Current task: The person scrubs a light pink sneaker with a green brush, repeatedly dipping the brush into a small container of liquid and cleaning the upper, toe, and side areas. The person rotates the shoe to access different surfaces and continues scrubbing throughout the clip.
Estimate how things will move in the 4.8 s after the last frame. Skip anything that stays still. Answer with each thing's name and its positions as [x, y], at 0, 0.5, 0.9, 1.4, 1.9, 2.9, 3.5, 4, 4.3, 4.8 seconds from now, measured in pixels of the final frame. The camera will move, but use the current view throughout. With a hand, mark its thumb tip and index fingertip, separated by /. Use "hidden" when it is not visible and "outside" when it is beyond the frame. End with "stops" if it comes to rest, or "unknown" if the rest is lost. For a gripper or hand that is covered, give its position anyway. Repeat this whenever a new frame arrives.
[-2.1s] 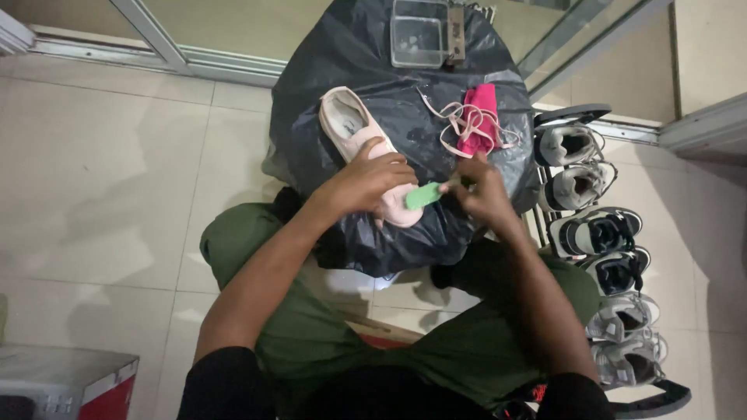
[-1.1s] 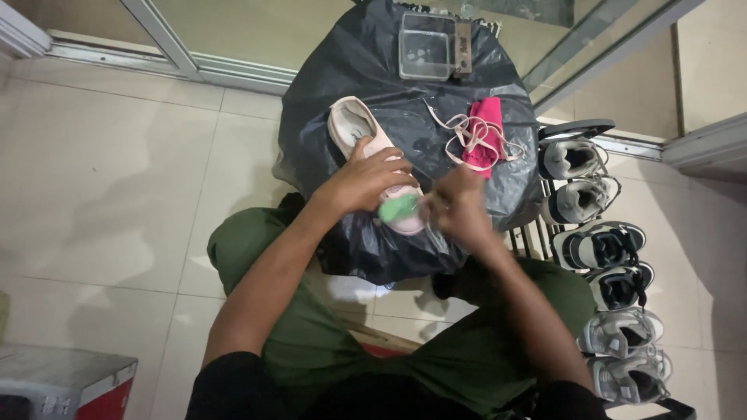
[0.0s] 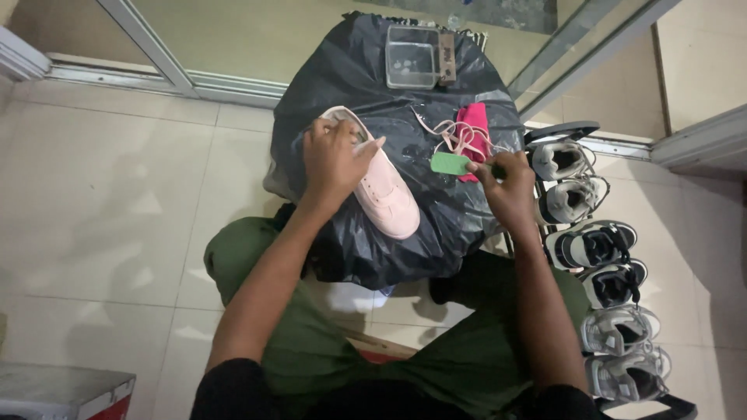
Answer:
light pink sneaker: [376, 177] [380, 183] [388, 189] [381, 186] [374, 186] [376, 182] stops
green scrub brush: [455, 165] [452, 163] [462, 177] [409, 179] [397, 180] [357, 203] [403, 183] [370, 202] [398, 181] [369, 191]
left hand: [378, 149]/[355, 136] [380, 158]/[386, 148] [405, 167]/[408, 169] [387, 158]/[387, 122] [350, 224]/[344, 180] [345, 225]/[345, 189] stops
right hand: [468, 166]/[484, 169] [465, 162]/[478, 165] [468, 177]/[473, 172] [421, 179]/[436, 172] [416, 180]/[426, 175] [377, 204]/[388, 196] [419, 185]/[426, 178] [392, 202]/[393, 192] [420, 184]/[428, 176] [392, 195]/[402, 190]

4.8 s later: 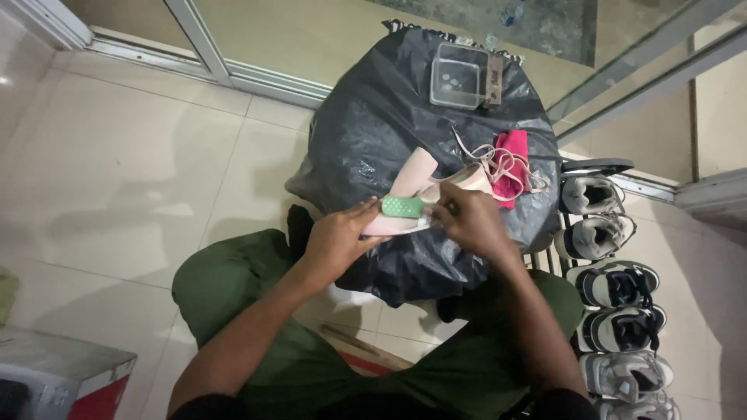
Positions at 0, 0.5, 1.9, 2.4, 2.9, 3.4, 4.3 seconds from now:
green scrub brush: [409, 208] [483, 126] [463, 70] [508, 89] [407, 222] [441, 208] [468, 200]
right hand: [431, 214]/[442, 210] [503, 144]/[514, 144] [480, 81]/[482, 78] [521, 107]/[531, 118] [427, 228]/[430, 224] [458, 216]/[460, 215] [492, 214]/[490, 215]

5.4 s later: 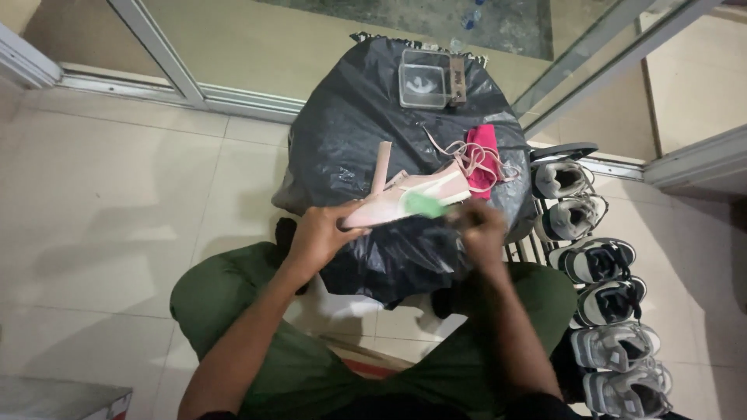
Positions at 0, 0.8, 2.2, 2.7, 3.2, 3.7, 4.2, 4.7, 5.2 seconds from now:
green scrub brush: [430, 207] [448, 207] [442, 210] [475, 194] [463, 204] [442, 200] [400, 205] [442, 181] [448, 190]
left hand: [365, 231]/[367, 199] [365, 226]/[367, 194] [370, 226]/[371, 196] [369, 227]/[370, 193] [371, 223]/[372, 193] [370, 223]/[367, 191] [388, 226]/[384, 195] [385, 225]/[380, 192] [383, 207]/[384, 188]
right hand: [454, 214]/[452, 215] [462, 207]/[466, 212] [460, 220]/[462, 225] [502, 207]/[496, 208] [482, 217]/[480, 219] [451, 221]/[457, 220] [411, 226]/[413, 215] [452, 199]/[459, 203] [455, 206]/[458, 191]

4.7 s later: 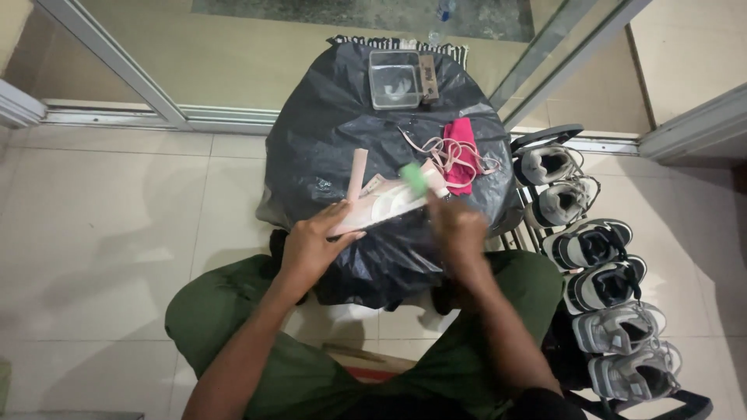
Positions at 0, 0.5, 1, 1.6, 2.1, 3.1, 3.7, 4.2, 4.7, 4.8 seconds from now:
light pink sneaker: [388, 201] [390, 205] [386, 206] [380, 210] [376, 211] [379, 209] [381, 208] [379, 207] [380, 209] [380, 203]
green scrub brush: [417, 183] [420, 193] [422, 191] [436, 181] [397, 195] [420, 183] [383, 210] [431, 181] [401, 200] [383, 210]
left hand: [359, 235]/[352, 202] [354, 218]/[353, 198] [398, 177]/[416, 171] [384, 171]/[394, 172] [381, 172]/[392, 159] [379, 174]/[392, 161] [387, 172]/[394, 162] stops
right hand: [428, 200]/[436, 203] [429, 209]/[430, 193] [438, 199]/[436, 193] [449, 190]/[450, 183] [419, 199]/[414, 202] [446, 197]/[440, 190] [416, 208]/[407, 209] [453, 191]/[450, 191] [422, 204]/[419, 202] [407, 213]/[402, 217]

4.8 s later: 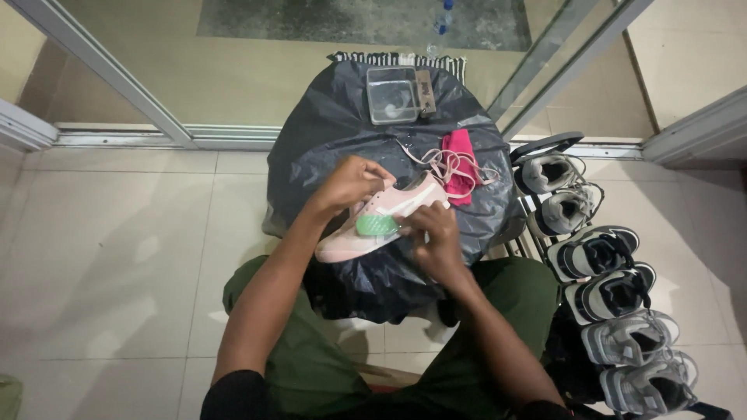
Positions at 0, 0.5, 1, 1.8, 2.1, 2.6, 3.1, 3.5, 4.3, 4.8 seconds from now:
green scrub brush: [383, 224] [417, 199] [390, 217] [377, 226] [387, 221] [395, 220] [453, 186] [444, 187] [420, 194] [451, 165]
right hand: [406, 226]/[401, 231] [434, 206]/[435, 206] [413, 218]/[409, 222] [395, 228]/[396, 234] [410, 223]/[403, 230] [424, 223]/[414, 225] [468, 199]/[469, 193] [467, 205]/[457, 193] [441, 205]/[437, 197] [472, 185]/[466, 173]

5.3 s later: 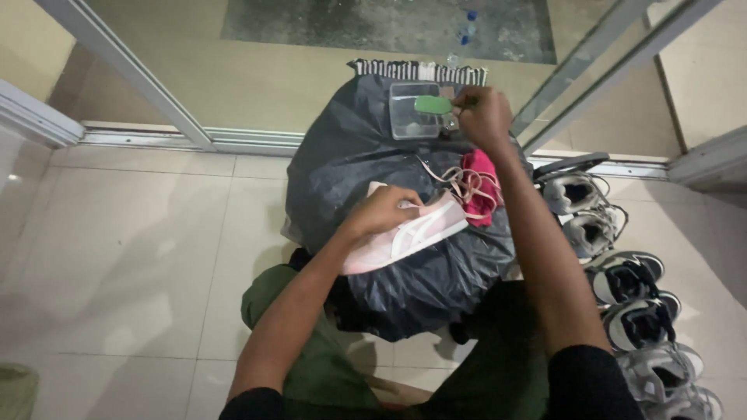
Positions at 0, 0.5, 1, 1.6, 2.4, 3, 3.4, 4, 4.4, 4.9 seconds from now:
green scrub brush: [439, 105] [420, 117] [424, 114] [470, 197] [446, 223] [429, 225] [434, 225] [407, 242] [446, 222] [455, 218]
right hand: [450, 108]/[452, 104] [440, 101]/[443, 109] [446, 112]/[445, 112] [486, 206]/[483, 194] [464, 226]/[461, 212] [451, 226]/[444, 215] [459, 227]/[450, 214] [419, 240]/[421, 230] [465, 225]/[462, 217] [480, 215]/[475, 211]

